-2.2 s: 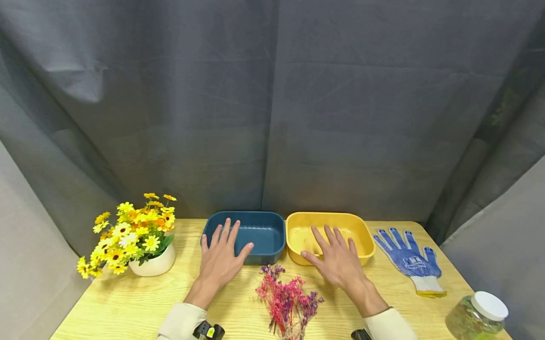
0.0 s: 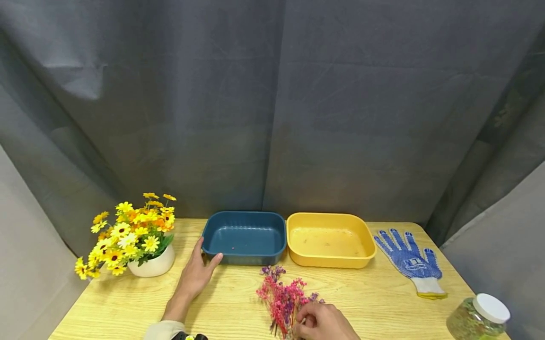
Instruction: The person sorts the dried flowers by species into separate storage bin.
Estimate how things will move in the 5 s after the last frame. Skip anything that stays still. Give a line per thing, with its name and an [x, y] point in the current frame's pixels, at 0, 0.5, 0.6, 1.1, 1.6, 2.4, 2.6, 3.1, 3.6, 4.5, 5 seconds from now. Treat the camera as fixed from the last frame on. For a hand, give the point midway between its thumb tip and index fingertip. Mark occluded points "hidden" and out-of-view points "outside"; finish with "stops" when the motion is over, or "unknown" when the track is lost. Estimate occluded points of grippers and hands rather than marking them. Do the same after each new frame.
pink dried flower sprig: [292, 293] [292, 293] [293, 293] [293, 287] [293, 279] [307, 268] [304, 270] [309, 266] [311, 258] [285, 232] [275, 220]
right hand: [303, 323] [300, 321] [300, 321] [302, 310] [302, 302] [311, 291] [313, 295] [314, 289] [313, 280] [293, 250] [284, 236]

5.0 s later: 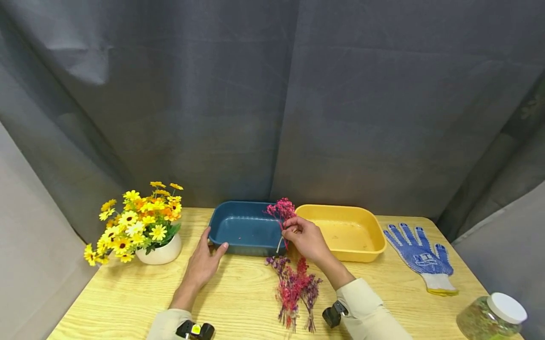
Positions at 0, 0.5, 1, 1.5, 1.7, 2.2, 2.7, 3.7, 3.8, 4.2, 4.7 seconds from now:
pink dried flower sprig: [283, 212] [281, 211] [262, 224] stops
right hand: [292, 229] [288, 226] [291, 223] [293, 232] [296, 238] [300, 249] [301, 267] [295, 293] [294, 295] [291, 301] [294, 304]

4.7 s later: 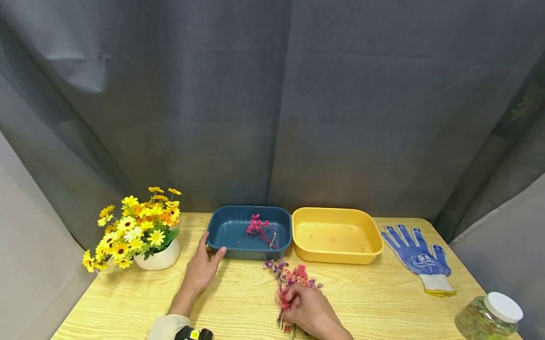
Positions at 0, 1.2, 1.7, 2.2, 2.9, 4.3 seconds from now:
small red-pink dried flower sprig: [284, 297] [288, 281] [289, 272] [287, 248] [281, 227] [269, 238]
right hand: [292, 307] [300, 285] [300, 274] [298, 249] [293, 228] [290, 232]

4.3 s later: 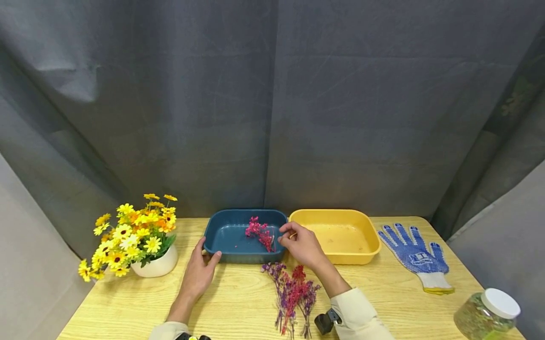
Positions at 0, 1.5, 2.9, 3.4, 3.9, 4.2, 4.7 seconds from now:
pink dried flower sprig: [296, 284] [296, 284] [293, 283] [296, 280] [296, 278] [296, 275] [297, 266]
right hand: [287, 234] [299, 275] [297, 293] [304, 288] [307, 282] [306, 293] [311, 278]

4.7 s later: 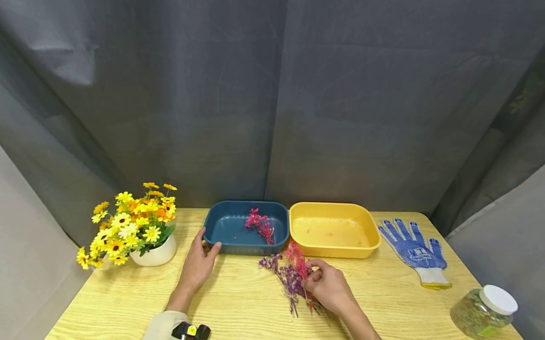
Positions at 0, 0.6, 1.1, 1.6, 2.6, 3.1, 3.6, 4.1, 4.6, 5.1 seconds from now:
pink dried flower sprig: [297, 260] [294, 250] [287, 239] [274, 220] [255, 229] [243, 237] stops
left hand: [221, 233] [222, 232] [221, 232] [222, 232] [222, 233] [221, 233] [222, 229] [232, 230] [248, 235] [263, 245]
right hand: [310, 272] [307, 265] [300, 253] [289, 231] [278, 220] [287, 223] [295, 232] [314, 237] [328, 237] [348, 235]

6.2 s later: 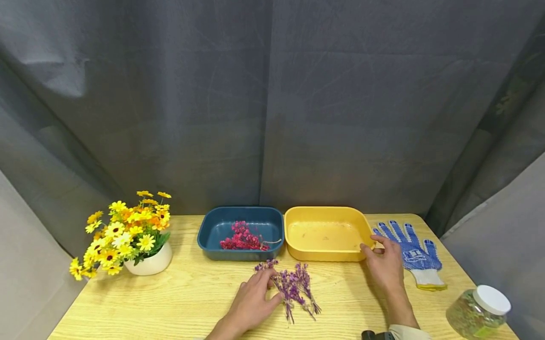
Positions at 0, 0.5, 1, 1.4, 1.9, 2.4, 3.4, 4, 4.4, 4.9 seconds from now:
purple dried flower sprig: [269, 268] [269, 268] [267, 270] [267, 270] [269, 270] [289, 267] [295, 251] [301, 244] [314, 227] [308, 211]
left hand: [289, 281] [294, 290] [286, 294] [283, 295] [279, 296] [292, 292] [305, 272] [318, 262] [324, 253] [315, 230]

